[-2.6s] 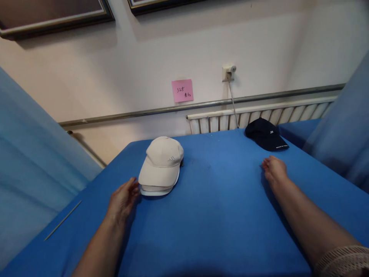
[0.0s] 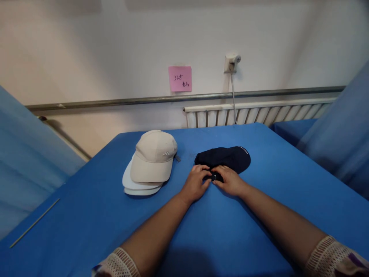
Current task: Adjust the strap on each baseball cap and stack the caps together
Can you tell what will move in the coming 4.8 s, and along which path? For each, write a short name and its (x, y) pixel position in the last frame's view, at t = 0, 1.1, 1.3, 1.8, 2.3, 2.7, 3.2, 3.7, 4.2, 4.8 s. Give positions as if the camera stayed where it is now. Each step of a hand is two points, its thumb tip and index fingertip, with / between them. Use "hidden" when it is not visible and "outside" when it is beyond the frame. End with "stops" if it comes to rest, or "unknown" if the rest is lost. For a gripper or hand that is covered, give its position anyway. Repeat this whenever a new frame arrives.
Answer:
navy baseball cap: (223, 158) (223, 159) (223, 159) (224, 159) (224, 159) (224, 160) (222, 172) (224, 160) (223, 143) (160, 121)
left hand: (208, 179)/(212, 175) (202, 175)/(208, 172) (198, 172)/(204, 169) (210, 178)/(214, 176) (210, 178)/(214, 179) (202, 173)/(204, 173) (192, 167)/(190, 158) (198, 164)/(199, 163) (192, 165)/(196, 164) (159, 148)/(157, 148)
right hand: (214, 182)/(210, 174) (212, 179)/(211, 177) (212, 179)/(211, 179) (212, 179)/(211, 174) (212, 179)/(211, 174) (214, 180)/(214, 176) (246, 151)/(246, 157) (248, 154)/(245, 150) (245, 156)/(246, 150) (217, 178)/(215, 174)

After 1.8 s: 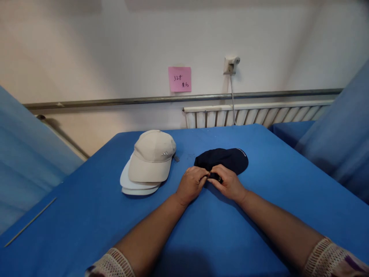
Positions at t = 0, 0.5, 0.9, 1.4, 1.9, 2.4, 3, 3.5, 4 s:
navy baseball cap: (222, 160) (222, 160) (223, 160) (220, 172) (222, 161) (221, 144) (159, 121) (149, 147) (149, 147)
left hand: (208, 178)/(212, 177) (208, 179)/(212, 180) (200, 174)/(203, 173) (190, 168)/(188, 158) (196, 164)/(197, 164) (191, 165)/(194, 164) (157, 148)/(155, 148) (144, 182)/(149, 184) (212, 171)/(210, 172)
right hand: (210, 179)/(209, 174) (210, 180)/(209, 175) (212, 180)/(212, 176) (245, 152)/(244, 158) (246, 155)/(244, 151) (244, 157)/(244, 151) (215, 179)/(214, 175) (216, 177)/(215, 175) (225, 167)/(226, 166)

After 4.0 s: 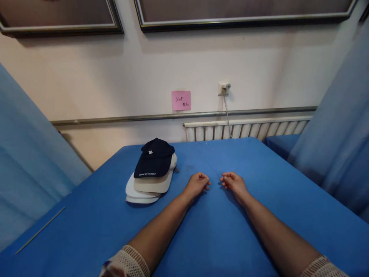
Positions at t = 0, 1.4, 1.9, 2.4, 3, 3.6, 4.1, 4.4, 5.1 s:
navy baseball cap: (155, 158) (155, 158) (155, 158) (155, 158) (155, 158) (173, 144) (220, 175) (223, 189) (212, 176)
left hand: (210, 180)/(208, 181) (186, 141)/(190, 156) (187, 141)/(191, 156) (193, 148)/(194, 160) (170, 176)/(168, 177) (177, 161)/(179, 167) (194, 161)/(193, 168) (203, 177)/(202, 174) (190, 174)/(188, 168)
right hand: (222, 176)/(223, 176) (238, 137)/(231, 151) (233, 138)/(228, 152) (228, 140)/(222, 155) (212, 185)/(215, 193) (224, 172)/(224, 179) (245, 164)/(244, 167) (237, 169)/(237, 172) unknown

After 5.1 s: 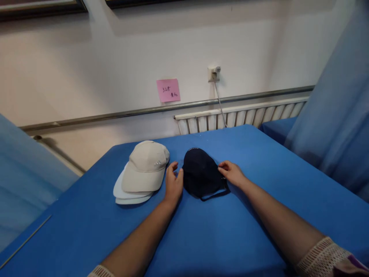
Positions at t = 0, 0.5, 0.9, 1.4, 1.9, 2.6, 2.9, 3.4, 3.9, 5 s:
navy baseball cap: (206, 170) (198, 162) (197, 163) (196, 164) (198, 164) (201, 163) (199, 162) (199, 163) (196, 162) (190, 164)
left hand: (181, 170)/(178, 164) (188, 165)/(190, 156) (189, 187)/(195, 184) (197, 192)/(200, 192) (194, 179)/(195, 173) (191, 170)/(190, 172) (188, 170)/(186, 174) (202, 197)/(204, 193) (199, 184)/(201, 183) (203, 186)/(201, 179)

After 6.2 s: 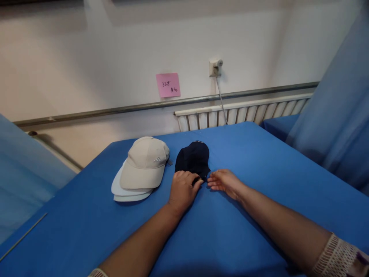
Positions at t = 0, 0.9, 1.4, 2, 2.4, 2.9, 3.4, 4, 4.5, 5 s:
left hand: (202, 181)/(199, 179) (204, 180)/(201, 174) (201, 177)/(201, 172) (197, 176)/(197, 172) (205, 177)/(203, 172) (205, 177)/(205, 172) (206, 178)/(205, 173) (204, 176)/(204, 170) (201, 173)/(203, 164) (207, 168)/(207, 166)
right hand: (209, 174)/(210, 176) (206, 177)/(208, 168) (206, 176)/(209, 168) (206, 176)/(209, 169) (208, 171)/(214, 169) (206, 172)/(210, 175) (208, 171)/(212, 174) stops

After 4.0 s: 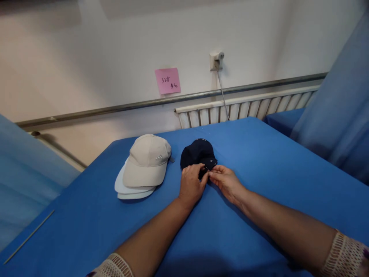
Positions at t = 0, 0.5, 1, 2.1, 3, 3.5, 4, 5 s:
left hand: (206, 173)/(206, 167) (203, 170)/(205, 161) (209, 165)/(209, 163) (208, 170)/(203, 168) (209, 173)/(211, 164) (210, 173)/(210, 166) (205, 169)/(206, 165) (210, 173)/(209, 170)
right hand: (208, 173)/(211, 170) (209, 168)/(213, 171) (208, 166)/(213, 169) (215, 163)/(216, 163) (218, 160)/(221, 161) (214, 162)/(216, 161) (213, 165)/(216, 164) (214, 166)/(217, 166)

